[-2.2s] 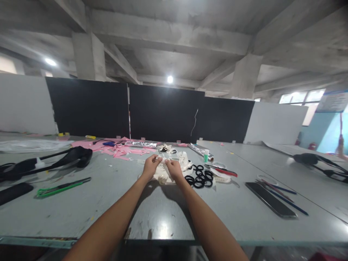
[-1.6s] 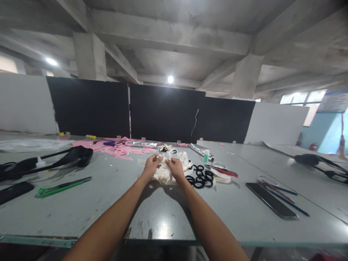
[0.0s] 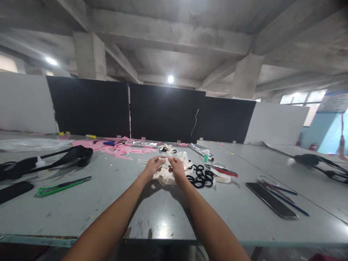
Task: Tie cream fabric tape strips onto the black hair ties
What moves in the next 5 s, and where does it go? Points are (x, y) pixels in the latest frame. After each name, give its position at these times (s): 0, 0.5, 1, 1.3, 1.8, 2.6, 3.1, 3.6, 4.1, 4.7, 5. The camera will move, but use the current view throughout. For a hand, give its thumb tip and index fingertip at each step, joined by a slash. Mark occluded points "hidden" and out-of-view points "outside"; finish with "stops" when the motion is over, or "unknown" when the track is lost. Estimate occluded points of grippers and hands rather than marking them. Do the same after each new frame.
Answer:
right hand: (169, 157)/(168, 160) (169, 158)/(168, 160) (169, 158)/(169, 160) (169, 157)/(169, 159) (168, 158)/(168, 159) (168, 158)/(164, 158) (163, 161)/(159, 160) (163, 159)/(159, 160) (165, 158)/(161, 161) (163, 159)/(161, 166) (165, 159)/(158, 160)

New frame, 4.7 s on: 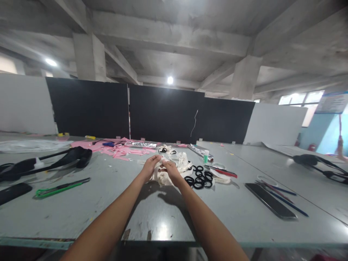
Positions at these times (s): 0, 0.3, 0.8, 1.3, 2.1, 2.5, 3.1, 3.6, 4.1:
cream fabric tape strip (bow): (161, 164) (162, 164) (163, 164) (162, 164) (164, 162) (166, 160) (169, 159) (164, 163) (170, 161)
left hand: (161, 157)/(163, 158) (164, 158)/(168, 159) (163, 157)/(165, 160) (162, 157)/(164, 158) (165, 159)/(164, 159) (168, 164)/(166, 162) (168, 162)/(165, 163) stops
right hand: (163, 160)/(161, 167) (165, 160)/(158, 161) (165, 158)/(158, 158) (164, 159)/(159, 161) (166, 158)/(163, 154) (168, 161)/(169, 150) (170, 160)/(173, 152) (168, 164)/(170, 154) (171, 159)/(175, 152)

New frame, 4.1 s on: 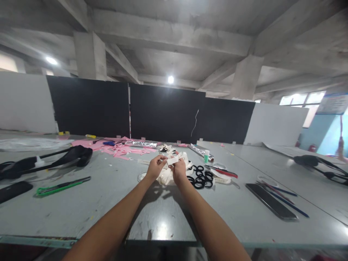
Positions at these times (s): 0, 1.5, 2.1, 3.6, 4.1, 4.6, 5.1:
right hand: (172, 159)/(175, 151) (172, 159)/(176, 151) (170, 162)/(169, 153) stops

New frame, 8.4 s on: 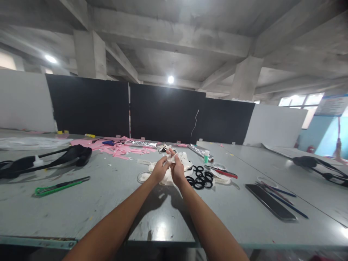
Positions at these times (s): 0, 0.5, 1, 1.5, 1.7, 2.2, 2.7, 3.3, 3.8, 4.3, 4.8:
cream fabric tape strip (bow): (170, 159) (168, 156) (162, 178) (168, 179) (172, 183) (178, 190) (170, 184) (176, 166) (168, 165) stops
left hand: (171, 162)/(172, 157) (170, 159)/(171, 149) (154, 182)/(152, 164) (157, 182)/(155, 163) (164, 187)/(165, 168) (172, 196)/(175, 175) (162, 185)/(161, 166) (174, 167)/(177, 168) (171, 161)/(170, 163) (164, 160)/(165, 166) (167, 163)/(166, 167)
right hand: (176, 154)/(169, 149) (174, 151)/(170, 146) (183, 171)/(170, 161) (195, 174)/(185, 160) (196, 179)/(184, 165) (203, 177)/(183, 165) (197, 178)/(185, 162) (185, 156)/(172, 156) (172, 157)/(171, 161) (172, 161)/(173, 166) (170, 163)/(170, 167)

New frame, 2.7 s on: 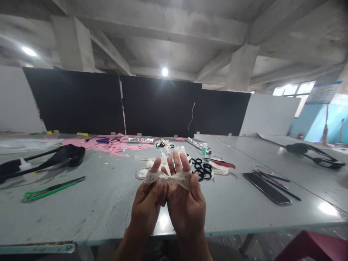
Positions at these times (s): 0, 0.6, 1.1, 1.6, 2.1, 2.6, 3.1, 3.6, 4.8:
cream fabric tape strip (bow): (169, 179) (174, 161) (166, 159) (165, 160) (165, 160) (162, 162) (163, 167) (160, 170) (160, 187)
left hand: (160, 181)/(158, 162) (173, 161)/(175, 163) (168, 155)/(168, 158) (162, 155)/(163, 161) (165, 158)/(164, 162) (163, 157)/(163, 160) (167, 161)/(165, 164) (163, 169)/(158, 174) (140, 178)/(142, 176)
right hand: (197, 171)/(184, 156) (183, 149)/(170, 150) (170, 152)/(169, 155) (170, 156)/(171, 161) (168, 157)/(169, 161) (159, 167)/(164, 168) (165, 159)/(165, 162) (166, 164)/(168, 164) (163, 169)/(162, 169)

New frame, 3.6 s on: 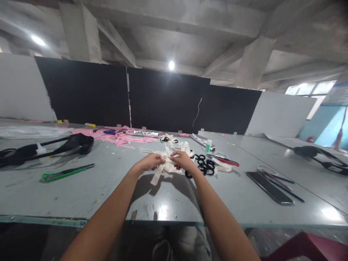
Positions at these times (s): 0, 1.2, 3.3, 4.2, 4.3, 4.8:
cream fabric tape strip (bow): (165, 162) (164, 179) (164, 179) hidden hidden hidden
cream fabric tape strip: hidden (157, 165) (154, 157) (155, 157) (156, 158) (169, 149)
left hand: (168, 162)/(163, 166) (145, 169)/(147, 167) (149, 158)/(151, 154) (142, 159)/(145, 158) (141, 168)/(144, 167) (151, 175)/(155, 170)
right hand: (171, 157)/(172, 157) (168, 161)/(167, 162) (187, 169)/(181, 181) (162, 155)/(162, 156) (161, 156)/(161, 156) (172, 149)/(172, 150)

